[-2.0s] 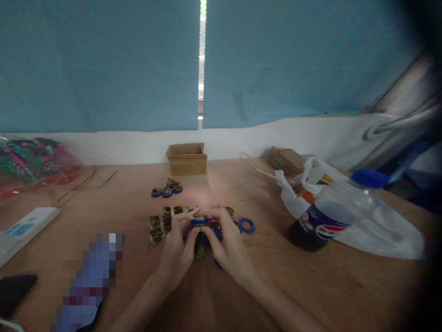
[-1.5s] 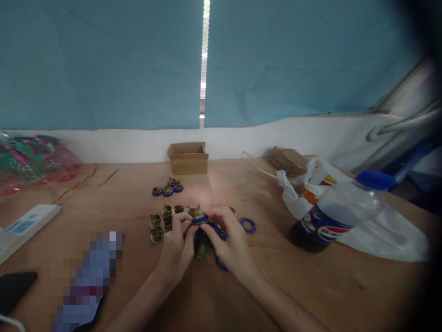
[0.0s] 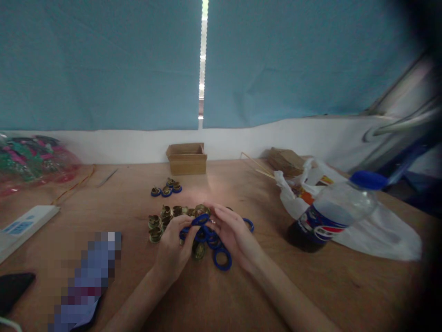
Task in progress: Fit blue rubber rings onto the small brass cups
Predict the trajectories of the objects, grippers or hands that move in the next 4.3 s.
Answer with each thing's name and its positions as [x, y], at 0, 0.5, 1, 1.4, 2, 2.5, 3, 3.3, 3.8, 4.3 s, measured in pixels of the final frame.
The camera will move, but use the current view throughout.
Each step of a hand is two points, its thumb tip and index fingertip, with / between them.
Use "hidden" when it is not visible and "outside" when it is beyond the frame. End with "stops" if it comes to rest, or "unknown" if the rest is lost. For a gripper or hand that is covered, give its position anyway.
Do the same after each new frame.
blue rubber ring: [200, 219] [184, 219] [184, 222] [184, 224] [185, 228] [186, 229] [186, 228] [185, 224] hidden hidden
small brass cup: [202, 211] [203, 206] [197, 217] [193, 224] [197, 220] [200, 220] [202, 224] hidden hidden hidden
left hand: [194, 226]/[192, 220] [188, 216]/[190, 211] [181, 214]/[190, 212] [186, 214]/[196, 212] [193, 222]/[196, 221] [195, 224]/[198, 223] [195, 221]/[200, 221] [183, 213]/[186, 208] [189, 218]/[192, 214] [184, 214]/[188, 204]
right hand: [215, 210]/[204, 205] [205, 223]/[201, 202] [202, 241]/[183, 221] [204, 233]/[192, 222] [197, 233]/[198, 234] [201, 234]/[205, 240] [203, 235]/[209, 245] [211, 219]/[209, 224] [208, 216]/[205, 218] [176, 183]/[177, 178]

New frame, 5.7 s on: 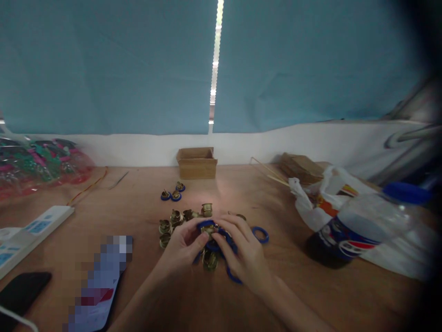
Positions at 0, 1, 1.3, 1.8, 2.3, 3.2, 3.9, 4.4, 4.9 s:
blue rubber ring: [207, 224] [212, 232] [211, 232] [207, 232] [206, 230] [206, 230] [196, 237] [195, 242] hidden
small brass cup: [208, 231] [212, 239] [211, 240] [208, 238] [207, 225] [219, 225] [215, 228] [216, 229] [214, 233]
left hand: [213, 232]/[216, 221] [218, 253]/[220, 228] [216, 252]/[218, 228] [214, 246]/[217, 236] [208, 234]/[214, 224] [205, 226]/[204, 226] [208, 228]/[215, 220] [212, 231]/[217, 220] [215, 236]/[220, 224]
right hand: [219, 234]/[213, 222] [220, 236]/[215, 229] [219, 236]/[216, 231] [218, 240]/[216, 243] [225, 231]/[219, 227] [221, 221]/[226, 231] [213, 238]/[226, 245] [214, 237]/[219, 244] [216, 241]/[226, 254]

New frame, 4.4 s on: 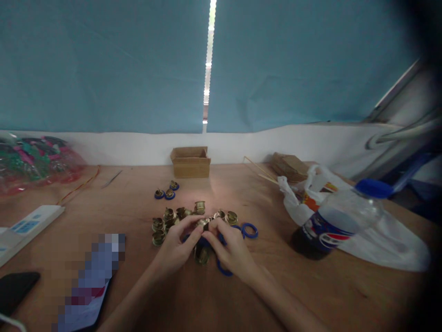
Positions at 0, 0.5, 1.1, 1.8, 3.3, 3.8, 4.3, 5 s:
blue rubber ring: [169, 196] [169, 196] [169, 196] [168, 197] [200, 227] [203, 227] [205, 230] [203, 226]
small brass cup: [169, 193] [169, 193] [169, 193] [168, 192] [202, 231] [204, 234] [205, 223] [203, 221]
left hand: [203, 226]/[208, 216] [206, 231]/[210, 220] [195, 224]/[203, 220] [168, 205]/[172, 206] [205, 232]/[213, 221] [205, 230]/[214, 220] [198, 229]/[204, 222] [197, 229]/[197, 225]
right hand: [205, 232]/[210, 239] [207, 236]/[215, 248] [212, 221]/[211, 227] [166, 190]/[166, 185] [210, 231]/[206, 226] [211, 230]/[209, 226] [211, 230]/[208, 227] [207, 231]/[210, 233]

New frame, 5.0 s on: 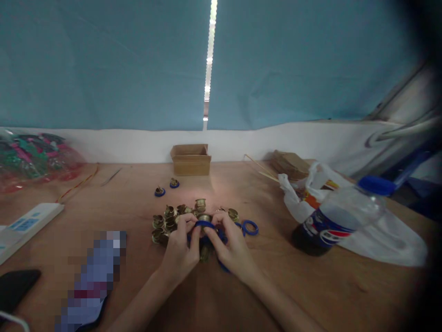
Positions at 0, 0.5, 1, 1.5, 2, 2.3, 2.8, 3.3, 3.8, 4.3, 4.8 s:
blue rubber ring: [204, 224] [205, 223] [196, 219] hidden hidden hidden hidden hidden hidden hidden hidden
small brass cup: [204, 219] [207, 216] [209, 212] [205, 218] [200, 224] [198, 222] [199, 228] [200, 228] hidden hidden hidden
left hand: [198, 227]/[198, 223] [196, 225]/[198, 220] [196, 223]/[201, 216] [193, 214]/[203, 209] [201, 220]/[202, 206] [194, 215]/[193, 203] [199, 218]/[201, 210] [200, 218]/[203, 213] [206, 223]/[211, 223] [196, 221]/[202, 213] [195, 222]/[200, 208]
right hand: [208, 228]/[211, 230] [221, 212]/[212, 209] [215, 224]/[209, 204] [206, 245]/[182, 233] [210, 231]/[201, 227] [209, 231]/[200, 229] [199, 239]/[200, 240] [200, 240]/[204, 245] [206, 238]/[214, 247] [212, 225]/[211, 231] [213, 223]/[204, 217]

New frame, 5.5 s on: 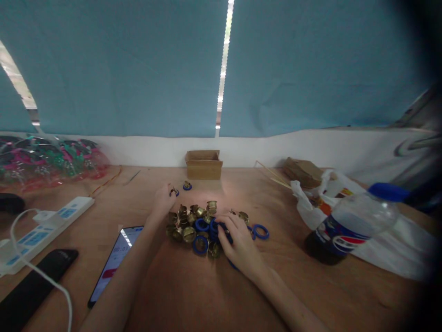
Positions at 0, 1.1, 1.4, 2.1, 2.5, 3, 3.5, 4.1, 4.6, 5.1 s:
blue rubber ring: [175, 194] [221, 218] [219, 217] [217, 217] [216, 219] stops
small brass cup: [173, 191] [219, 227] [219, 224] [217, 222] [216, 224] [215, 226] stops
left hand: [174, 190]/[172, 185] [217, 233]/[221, 221] [217, 231]/[214, 212] [215, 226]/[214, 217] [217, 230]/[213, 217] [220, 234]/[215, 219] [221, 236]/[218, 220] [220, 233]/[216, 217] stops
right hand: [221, 228]/[215, 224] [222, 226]/[218, 224] [222, 225]/[219, 220] [222, 225]/[220, 215] [222, 226]/[221, 217] [222, 227]/[221, 220] [223, 229]/[224, 226] [223, 227]/[223, 221] [223, 229]/[225, 229] [223, 226]/[225, 230]

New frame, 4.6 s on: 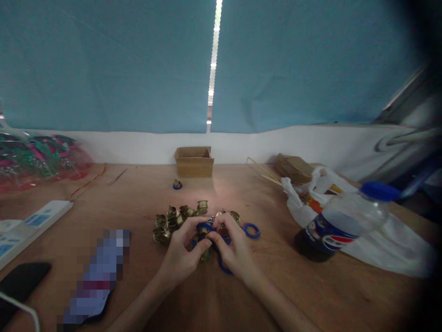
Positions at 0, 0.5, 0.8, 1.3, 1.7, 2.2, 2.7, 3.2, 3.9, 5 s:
blue rubber ring: [205, 228] [204, 226] [203, 225] [196, 221] [199, 238] [188, 228] [190, 226] [189, 232] hidden hidden
small brass cup: [205, 233] [205, 232] [205, 222] [197, 215] [207, 225] [213, 222] [204, 230] [179, 287] [173, 284] [201, 236]
left hand: [210, 239]/[209, 221] [211, 238]/[207, 217] [209, 235]/[206, 216] [198, 223]/[194, 211] [204, 232]/[201, 236] [191, 227]/[195, 225] [193, 227]/[189, 215] [192, 229]/[199, 228] [181, 217]/[187, 217] [200, 224]/[205, 226]
right hand: [213, 231]/[214, 232] [213, 228]/[214, 233] [210, 230]/[210, 234] [219, 227]/[209, 223] [212, 221]/[209, 219] [216, 218]/[220, 226] [213, 222]/[222, 229] [200, 272]/[203, 268] [182, 297]/[181, 293] [205, 244]/[199, 238]

